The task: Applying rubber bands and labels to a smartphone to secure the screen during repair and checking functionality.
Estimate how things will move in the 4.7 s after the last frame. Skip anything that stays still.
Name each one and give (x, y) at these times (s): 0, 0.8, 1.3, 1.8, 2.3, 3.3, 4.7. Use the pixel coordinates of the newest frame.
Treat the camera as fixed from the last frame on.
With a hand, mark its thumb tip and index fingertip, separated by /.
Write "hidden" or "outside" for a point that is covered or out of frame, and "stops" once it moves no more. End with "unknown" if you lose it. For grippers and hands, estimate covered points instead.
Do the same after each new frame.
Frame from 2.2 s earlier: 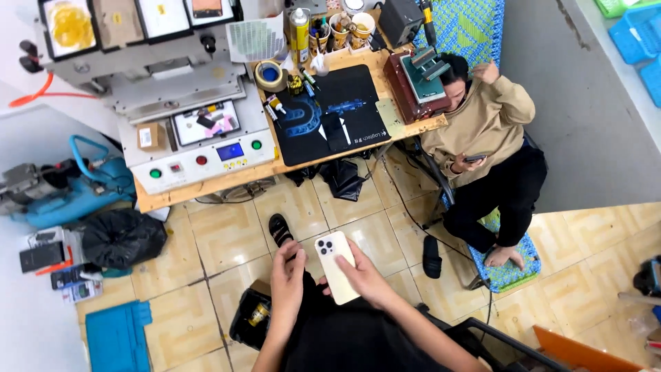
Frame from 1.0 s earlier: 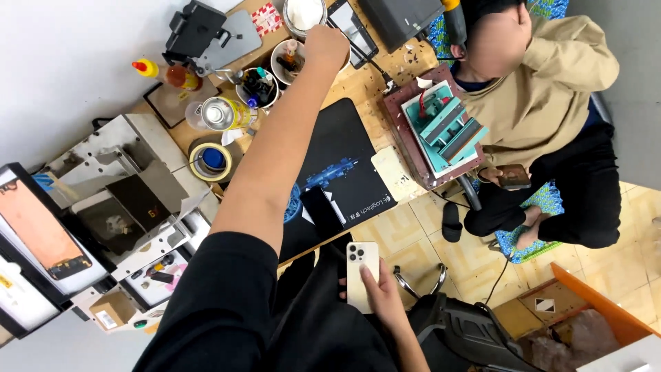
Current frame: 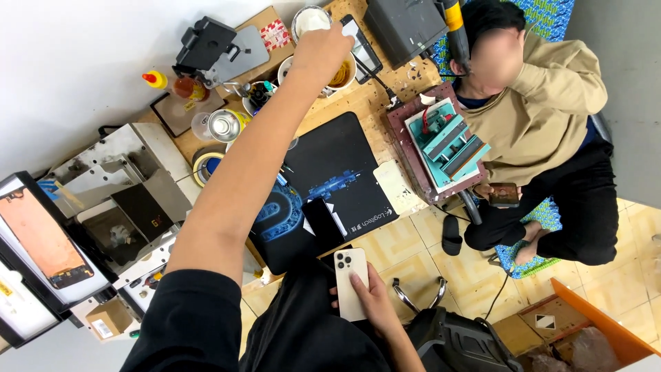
white-gold smartphone: (352, 284) (350, 279) (348, 278) (379, 271) (315, 344) outside outside
bunch of yellow rubber bands: hidden hidden hidden (295, 240) (279, 243) (265, 254) (265, 254)
left hand: (327, 58)/(340, 48) (325, 71)/(332, 77) (335, 51)/(338, 51) (286, 248)/(285, 242) (259, 271)/(265, 265) outside outside
right hand: (353, 273)/(348, 262) (351, 267)/(346, 258) (348, 267)/(344, 255) (379, 262)/(375, 248) (311, 339)/(304, 315) outside outside

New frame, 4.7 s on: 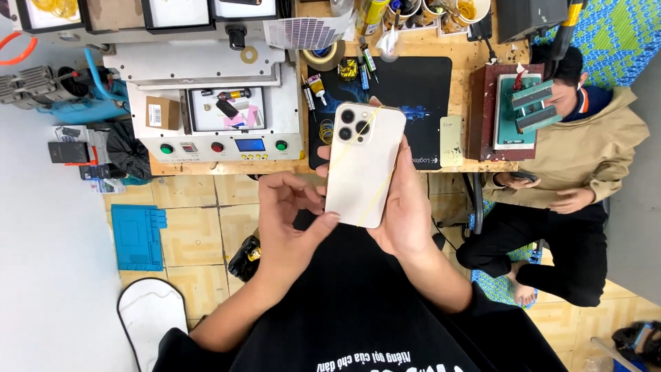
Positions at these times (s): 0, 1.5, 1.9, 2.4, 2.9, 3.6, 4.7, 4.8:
white-gold smartphone: (364, 165) (348, 174) (333, 243) (342, 215) (352, 272) (381, 220) (349, 241) (344, 223)
yellow rubber band: (364, 139) (321, 164) (294, 203) (303, 223) (296, 244) (322, 211) (309, 232) (310, 205)
left hand: (336, 213)/(301, 189) (310, 191)/(309, 185) (301, 200)/(311, 195) (282, 245)/(293, 239) (248, 215)/(242, 241) (271, 216)/(265, 246) (300, 215)/(314, 222) (289, 231)/(308, 208)
right hand: (407, 144)/(368, 109) (348, 173)/(342, 139) (330, 241)/(309, 176) (336, 208)/(332, 178) (334, 269)/(322, 240) (373, 200)/(355, 182) (333, 227)/(320, 204) (339, 207)/(332, 175)

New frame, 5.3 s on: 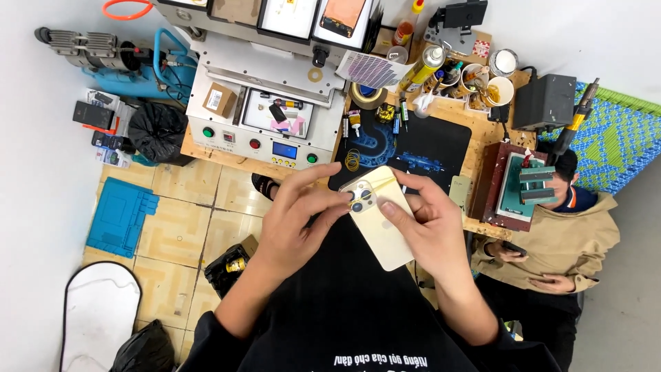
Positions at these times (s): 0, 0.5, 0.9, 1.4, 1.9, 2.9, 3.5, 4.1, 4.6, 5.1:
white-gold smartphone: (382, 218) (377, 222) (375, 225) (364, 234) (374, 238) (391, 247) (388, 267) (389, 284) (387, 292) (381, 241)
yellow rubber band: (372, 190) (370, 192) (367, 198) (360, 239) (375, 242) (399, 246) (406, 269) (419, 289) (415, 292) (389, 225)
left hand: (345, 202)/(346, 194) (346, 208)/(337, 191) (338, 210)/(338, 203) (352, 243)/(340, 214) (361, 245)/(348, 221) (377, 259)/(366, 242) (367, 294)/(339, 284) (325, 322)/(313, 308) (338, 327)/(309, 317) (339, 237)/(339, 220)
right hand: (387, 209)/(392, 177) (380, 215)/(394, 176) (374, 220)/(394, 188) (374, 254)/(397, 224) (384, 255)/(405, 229) (403, 267)/(432, 240) (419, 272)/(430, 261) (440, 283)/(406, 276) (444, 288)/(386, 267) (403, 240)/(434, 224)

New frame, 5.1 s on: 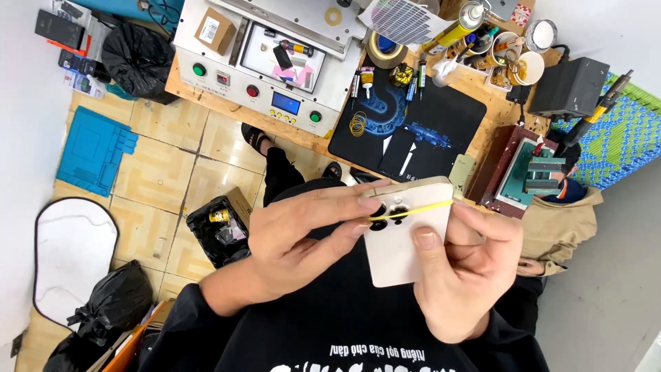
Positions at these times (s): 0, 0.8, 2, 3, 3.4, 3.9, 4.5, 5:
white-gold smartphone: (406, 231) (401, 217) (405, 216) (379, 217) (378, 229) (370, 233) (312, 218) (265, 248)
yellow rubber band: (411, 211) (402, 189) (406, 190) (357, 203) (353, 219) (340, 225) (292, 186) (247, 224)
yellow rubber band: hidden hidden hidden (372, 174) (363, 153) (356, 186) (242, 257) (230, 259)
left hand: (362, 225)/(367, 206) (357, 201)/(366, 185) (350, 127)/(345, 127) (366, 168)/(371, 164) (360, 152)/(362, 145) (355, 154)/(380, 149) (231, 293)/(233, 289) (203, 259)/(200, 264)
right hand: (425, 229)/(464, 217) (416, 211)/(447, 193) (417, 208)/(409, 200) (387, 207)/(376, 188) (383, 217)/(368, 196) (372, 221)/(354, 200) (319, 198)/(312, 172) (269, 230)/(268, 210)

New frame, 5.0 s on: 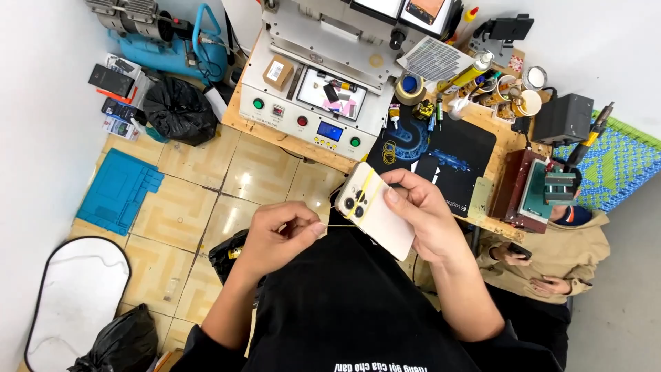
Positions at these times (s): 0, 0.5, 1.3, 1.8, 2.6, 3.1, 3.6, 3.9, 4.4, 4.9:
white-gold smartphone: (377, 212) (362, 248) (373, 210) (377, 210) (382, 201) (389, 201) (403, 198) (399, 196) (390, 200) (396, 198)
yellow rubber band: (362, 192) (330, 243) (354, 190) (361, 186) (373, 181) (379, 180) (379, 184) (376, 180) (373, 184) (383, 176)
yellow rubber band: (346, 224) (343, 225) (355, 209) (371, 197) (379, 191) (386, 191) (392, 196) (394, 190) (382, 193) (396, 183)
left hand: (323, 224)/(320, 229) (325, 182)/(337, 207) (337, 223)/(342, 227) (355, 217)/(336, 189) (343, 205)/(333, 190) (352, 198)/(351, 194) (400, 188)/(382, 177) (396, 188)/(366, 183) (389, 201)/(356, 181) (372, 201)/(376, 190)
right hand: (387, 192)/(376, 183) (353, 228)/(338, 224) (380, 189)/(370, 178) (389, 189)/(376, 176) (402, 200)/(412, 179) (408, 205)/(426, 186) (399, 214)/(415, 199) (396, 207)/(412, 191) (392, 210)/(420, 182) (411, 196)/(419, 167)

